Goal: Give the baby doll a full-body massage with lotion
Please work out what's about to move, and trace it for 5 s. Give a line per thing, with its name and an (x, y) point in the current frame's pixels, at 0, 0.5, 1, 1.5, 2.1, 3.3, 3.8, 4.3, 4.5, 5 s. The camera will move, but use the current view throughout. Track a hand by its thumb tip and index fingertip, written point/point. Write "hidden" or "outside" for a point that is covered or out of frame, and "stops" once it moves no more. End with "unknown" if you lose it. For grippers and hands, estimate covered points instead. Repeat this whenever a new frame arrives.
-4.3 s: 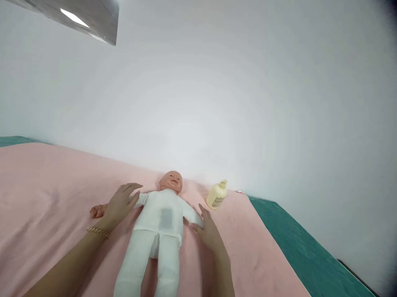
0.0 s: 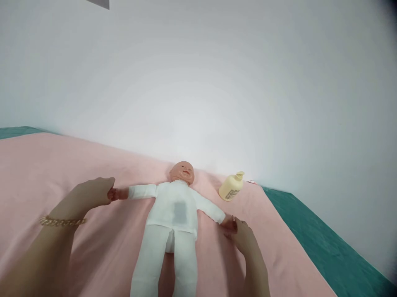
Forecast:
left hand: (107, 196)/(106, 196) (104, 201)/(109, 200) (132, 182)/(134, 175) (166, 206)/(170, 207) (179, 217)/(179, 218) (108, 196)/(108, 195) (108, 199)/(110, 199) (136, 179)/(136, 179) (163, 198)/(167, 190) (175, 212)/(175, 216)
right hand: (231, 232)/(231, 221) (230, 230)/(230, 224) (229, 215)/(232, 209) (198, 220)/(198, 206) (186, 226)/(182, 214) (227, 212)/(232, 215) unknown

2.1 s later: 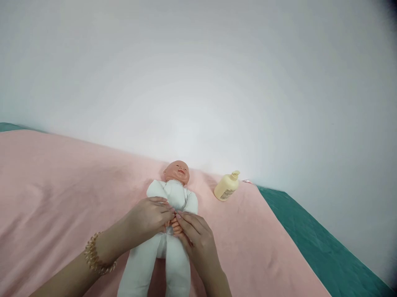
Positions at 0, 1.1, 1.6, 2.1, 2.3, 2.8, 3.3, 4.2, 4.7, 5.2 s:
left hand: (171, 219)/(172, 221) (95, 199)/(95, 197) (95, 202)/(97, 202) (125, 179)/(125, 179) (155, 200)/(159, 191) (168, 214)/(168, 219) (165, 218)/(170, 216) (98, 188)/(95, 191) (100, 195)/(97, 196) (120, 175)/(126, 172)
right hand: (179, 229)/(174, 216) (222, 212)/(228, 215) unknown

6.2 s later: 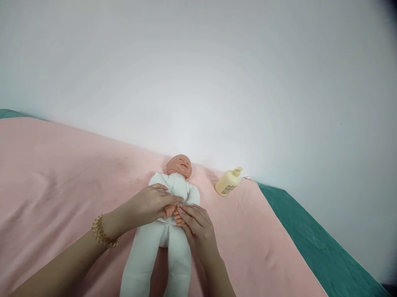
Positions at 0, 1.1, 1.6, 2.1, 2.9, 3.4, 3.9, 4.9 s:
left hand: (170, 209)/(182, 201) (112, 170)/(113, 169) unknown
right hand: (184, 219)/(177, 210) (229, 202)/(232, 201) (224, 210)/(220, 215) (220, 220)/(224, 220) (213, 212)/(217, 200) (185, 225)/(180, 213) (194, 219)/(192, 206) (230, 205)/(229, 209)

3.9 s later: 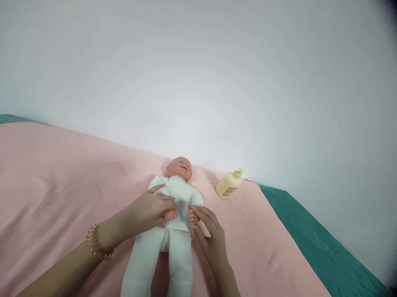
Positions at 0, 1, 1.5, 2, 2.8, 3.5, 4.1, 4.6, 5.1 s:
left hand: (164, 217)/(174, 215) (115, 173)/(113, 172) unknown
right hand: (196, 222)/(193, 209) (231, 208)/(231, 212) (221, 214)/(225, 217) (224, 206)/(227, 207) (199, 223)/(197, 207) (191, 225)/(183, 211) (230, 207)/(232, 201) (224, 212)/(230, 216) (225, 209)/(232, 206)

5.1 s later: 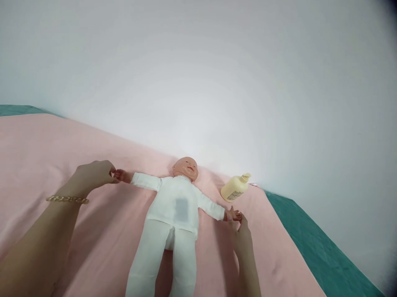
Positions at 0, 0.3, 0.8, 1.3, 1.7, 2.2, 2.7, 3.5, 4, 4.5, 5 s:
left hand: (117, 176)/(108, 183) (134, 168)/(130, 167) (175, 203)/(181, 202) (172, 215)/(179, 220) (173, 213)/(180, 216) (155, 181)/(156, 174) (114, 180)/(114, 177) (111, 190)/(115, 183) (114, 188)/(109, 181) unknown
right hand: (230, 213)/(236, 211) (228, 211)/(236, 202) (206, 224)/(206, 209) (192, 226)/(186, 216) (198, 225)/(193, 213) (223, 213)/(228, 203) (234, 213)/(235, 210) (235, 217)/(236, 216) (230, 215)/(236, 221) (227, 216)/(232, 222) (228, 209)/(241, 202)

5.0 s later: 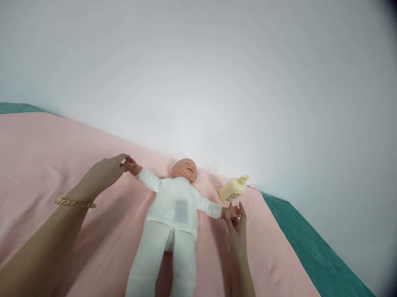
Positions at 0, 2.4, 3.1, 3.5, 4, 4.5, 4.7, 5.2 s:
left hand: (130, 161)/(130, 163) (167, 163)/(164, 169) (142, 203)/(133, 186) unknown
right hand: (226, 211)/(239, 203) (208, 179)/(205, 175) (210, 231)/(222, 209) (200, 243)/(212, 220) unknown

